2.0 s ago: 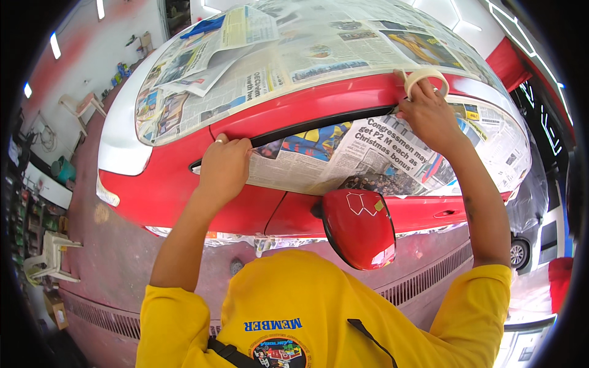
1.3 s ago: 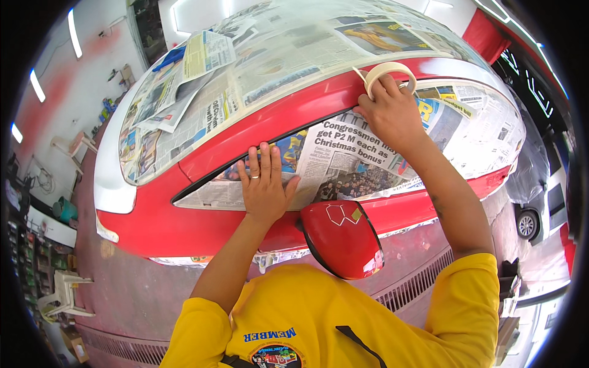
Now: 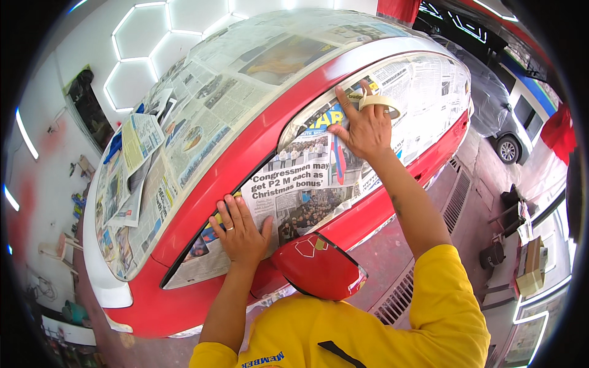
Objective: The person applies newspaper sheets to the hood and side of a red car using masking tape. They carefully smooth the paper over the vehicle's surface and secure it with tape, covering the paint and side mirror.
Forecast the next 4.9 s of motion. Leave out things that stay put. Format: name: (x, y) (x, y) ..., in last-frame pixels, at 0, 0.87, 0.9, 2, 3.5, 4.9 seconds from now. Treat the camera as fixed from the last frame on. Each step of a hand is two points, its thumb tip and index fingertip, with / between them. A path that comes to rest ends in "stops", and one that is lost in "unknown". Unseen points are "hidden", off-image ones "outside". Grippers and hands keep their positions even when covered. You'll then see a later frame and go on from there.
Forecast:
roll of masking tape: (379, 106) (282, 176) (281, 175) (299, 166) (197, 280) (188, 263)
newspaper sheet with 'Congressmen' headline: (276, 198) (233, 243) (231, 243) (240, 234) (192, 282) (192, 282)
left hand: (268, 217)/(234, 198) (237, 256)/(200, 247) (231, 261)/(196, 253) (235, 250)/(203, 241) (179, 285)/(173, 279) (167, 278)/(168, 275)
right hand: (326, 128)/(335, 89) (270, 200)/(251, 186) (270, 200)/(251, 185) (286, 195)/(269, 173) (199, 289)/(174, 264) (181, 278)/(168, 270)

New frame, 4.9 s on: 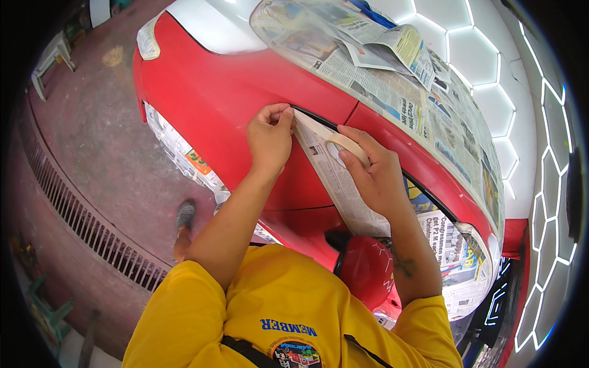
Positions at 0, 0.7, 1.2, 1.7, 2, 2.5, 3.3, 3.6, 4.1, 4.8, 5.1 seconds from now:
roll of masking tape: (348, 151) (336, 142) (331, 146) (325, 143) (336, 127) (334, 137) (329, 142) (330, 141) (332, 136) (332, 129) (333, 126)
left hand: (290, 108)/(289, 108) (283, 108)/(280, 108) (282, 113)/(283, 114) (280, 122)/(280, 123) (287, 115)/(288, 115) (285, 112)/(287, 113) (285, 109)/(286, 112) (286, 108)/(284, 113) (287, 110)/(284, 121) (296, 137)/(288, 109) (292, 132)/(287, 109)
right hand: (343, 152)/(343, 128) (336, 137)/(340, 116) (327, 142)/(331, 122) (322, 144)/(327, 114) (324, 125)/(327, 90) (331, 137)/(337, 106) (326, 142)/(331, 114) (329, 143)/(336, 115) (332, 138)/(340, 110) (332, 132)/(342, 102) (333, 131)/(343, 100)

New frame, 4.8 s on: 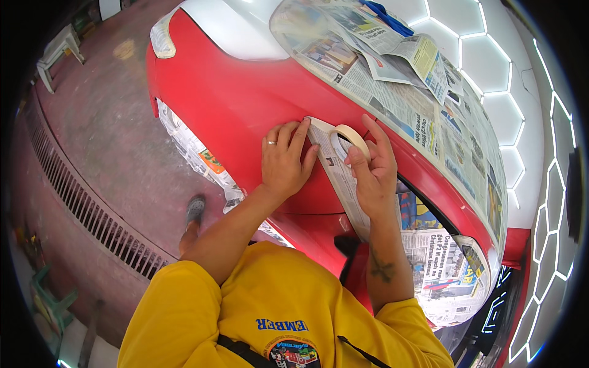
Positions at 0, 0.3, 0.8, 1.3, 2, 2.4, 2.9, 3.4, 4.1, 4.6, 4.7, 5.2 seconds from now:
roll of masking tape: (351, 144) (351, 142) (346, 145) (345, 147) (347, 147) (348, 148) (351, 149) (352, 149) (363, 162) hidden hidden hidden
left hand: (314, 147)/(307, 119) (310, 142)/(307, 120) (308, 128)/(308, 119) (305, 129)/(308, 121) (305, 129)/(310, 120) (305, 129)/(309, 122) (303, 130)/(310, 120) (305, 132)/(311, 118) (300, 137)/(308, 116) stops
right hand: (351, 148)/(361, 118) (352, 147)/(362, 117) (349, 149)/(360, 117) (346, 154)/(356, 118) (347, 153)/(358, 117) (349, 153)/(360, 117) (351, 154)/(361, 119) (350, 154)/(361, 120) (353, 154)/(349, 142) (362, 158)/(356, 150) stops

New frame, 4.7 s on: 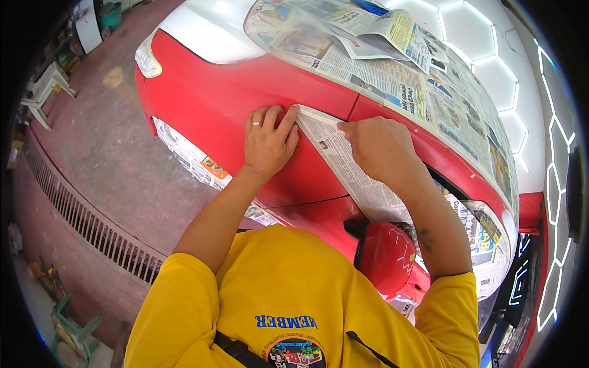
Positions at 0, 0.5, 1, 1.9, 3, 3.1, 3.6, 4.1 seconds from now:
left hand: (293, 126)/(295, 106) (292, 127)/(300, 108) (296, 128)/(303, 108) (306, 135)/(319, 113) (310, 145)/(299, 109) (316, 145)/(301, 110) (344, 147)/(330, 117) (346, 147)/(330, 117)
right hand: (352, 136)/(346, 129) (354, 137)/(344, 126) (352, 135)/(347, 127) (350, 132)/(345, 126) (349, 136)/(347, 126) (350, 136)/(346, 124) (375, 163)/(373, 139) (411, 171)/(398, 152)

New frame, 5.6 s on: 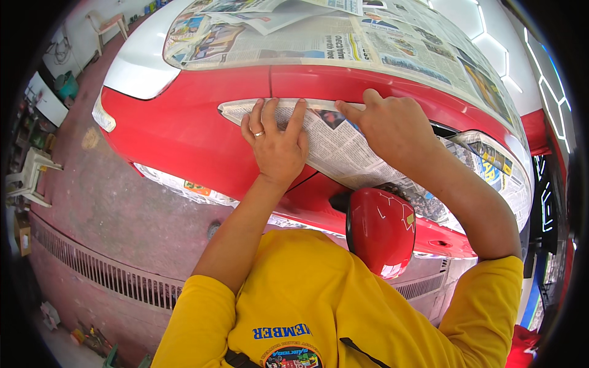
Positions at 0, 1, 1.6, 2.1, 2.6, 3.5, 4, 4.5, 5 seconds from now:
left hand: (295, 127)/(301, 102) (298, 128)/(308, 103) (343, 140)/(330, 105) (301, 147)/(283, 111) (350, 140)/(331, 107) (347, 139)/(344, 107) (350, 139)/(351, 106) (365, 139)/(369, 111) (381, 142)/(382, 115)
right hand: (369, 122)/(345, 102) (371, 124)/(350, 108) (367, 123)/(348, 106) (364, 125)/(351, 109) (408, 154)/(404, 133) (453, 143)/(436, 123) (451, 148)/(434, 127) stops

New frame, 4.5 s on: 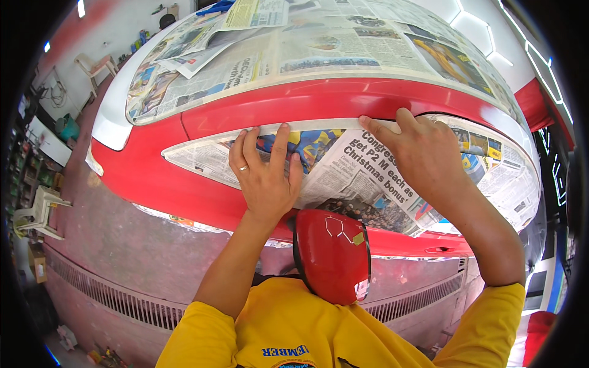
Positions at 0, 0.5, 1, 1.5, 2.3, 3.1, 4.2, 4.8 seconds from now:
left hand: (294, 158)/(287, 128) (313, 156)/(304, 127) (329, 153)/(317, 125) (331, 159)/(325, 129) (347, 154)/(339, 125) (336, 140)/(324, 115) (290, 169)/(272, 135) (369, 162)/(366, 126)
right hand: (399, 140)/(368, 119) (399, 143)/(369, 122) (390, 146)/(368, 124) (403, 149)/(381, 132) (400, 146)/(380, 126) (400, 141)/(379, 125) (402, 148)/(384, 124) (419, 142)/(427, 123)

